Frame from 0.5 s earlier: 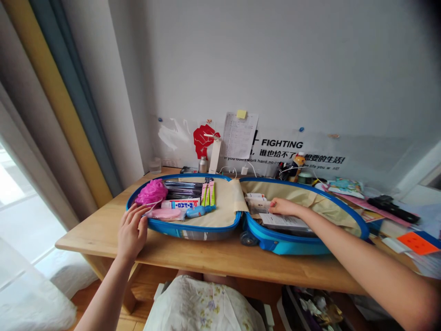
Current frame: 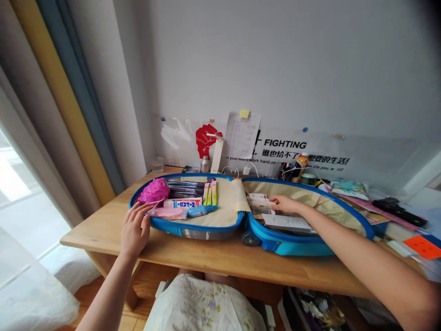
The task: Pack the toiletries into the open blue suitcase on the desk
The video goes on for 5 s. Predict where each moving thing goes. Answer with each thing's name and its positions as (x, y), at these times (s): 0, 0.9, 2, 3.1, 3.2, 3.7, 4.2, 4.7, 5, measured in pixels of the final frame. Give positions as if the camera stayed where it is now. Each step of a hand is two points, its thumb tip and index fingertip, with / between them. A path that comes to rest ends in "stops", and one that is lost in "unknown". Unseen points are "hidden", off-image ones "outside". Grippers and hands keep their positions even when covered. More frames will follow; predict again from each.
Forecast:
slim pale pink box: (237, 199) (188, 188) (182, 198) stops
small clear bottle: hidden hidden hidden (257, 202) (258, 202) (258, 187) (189, 191) (169, 204) (170, 206)

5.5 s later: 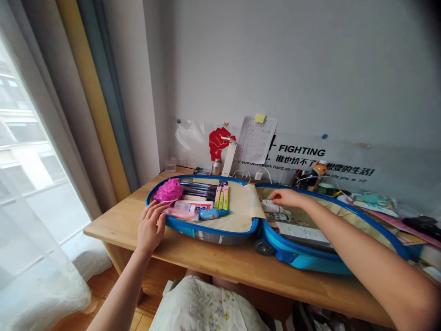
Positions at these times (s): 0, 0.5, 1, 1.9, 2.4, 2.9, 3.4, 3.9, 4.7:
short white box: (269, 203) (271, 204) (264, 182) (194, 192) stops
small white tube with dark label: hidden hidden (271, 203) (271, 203) (271, 203) (270, 203) (266, 178) (207, 180) (197, 181)
right hand: (271, 202)/(271, 201) (277, 213)/(275, 208) (271, 190)/(270, 186) (204, 195)/(200, 194) (245, 175)/(248, 181) (273, 207)/(268, 204) (267, 184)/(266, 182) (209, 183)/(210, 183) (198, 184)/(200, 183)

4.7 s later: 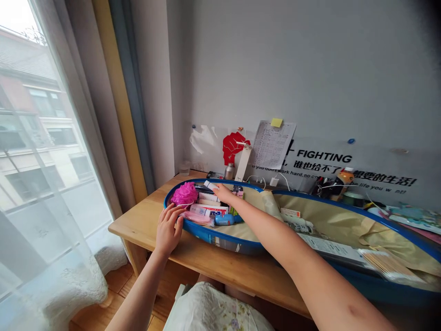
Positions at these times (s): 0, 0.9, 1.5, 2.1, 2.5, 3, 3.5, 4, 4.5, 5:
small white tube with dark label: (212, 186) (213, 193) stops
small white box with blue and orange ends: (291, 213) (291, 213) (291, 213) (291, 213) (289, 212) (291, 194) (229, 221) (227, 224) stops
right hand: (213, 189)/(214, 187) (217, 193)/(214, 193) (215, 196)/(212, 195) (279, 187)/(277, 190) (295, 215)/(290, 213) (293, 198)/(292, 198) (235, 220)/(232, 220) (234, 223)/(229, 222) (253, 201)/(249, 202) (341, 252)/(323, 240)

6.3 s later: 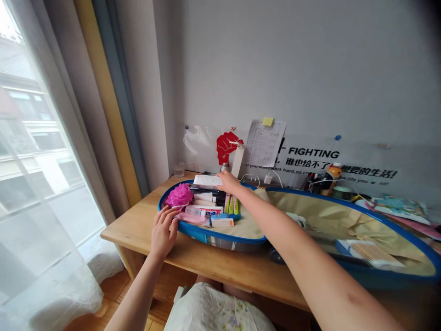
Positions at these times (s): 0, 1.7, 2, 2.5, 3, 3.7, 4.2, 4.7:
black cylindrical bottle: hidden hidden (332, 252) (295, 206) (192, 213) (199, 220) stops
left hand: (175, 218)/(180, 212) (175, 218)/(180, 211) (176, 218)/(180, 211) (175, 218)/(179, 209) (182, 215)/(179, 197) (194, 218)/(197, 208) (189, 222)/(194, 208) (189, 221)/(194, 208)

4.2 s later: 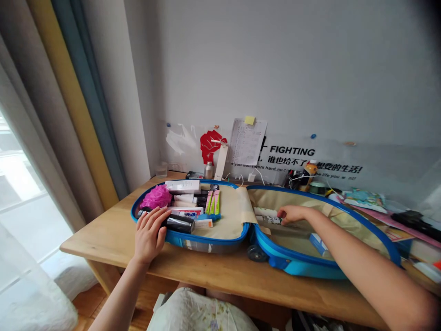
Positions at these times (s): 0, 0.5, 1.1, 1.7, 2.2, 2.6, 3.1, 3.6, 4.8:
white bottle with black print: (270, 219) (270, 219) (272, 218) (215, 186) (181, 201) (182, 201) (186, 203) stops
pale green-white bottle: (266, 212) (266, 212) (266, 212) (266, 212) (266, 212) (266, 212) (266, 212) (265, 214) (182, 203)
right hand: (281, 227)/(277, 221) (277, 227)/(280, 223) (279, 223)/(280, 218) (226, 184)/(227, 185) (189, 201)/(190, 195) (191, 207)/(189, 197) (219, 183)/(220, 184) (274, 220)/(266, 215) (190, 210)/(187, 199)

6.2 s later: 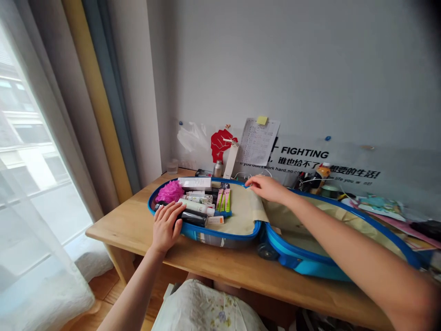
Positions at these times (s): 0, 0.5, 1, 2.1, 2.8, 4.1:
right hand: (251, 188)/(245, 188) (288, 221)/(299, 224) unknown

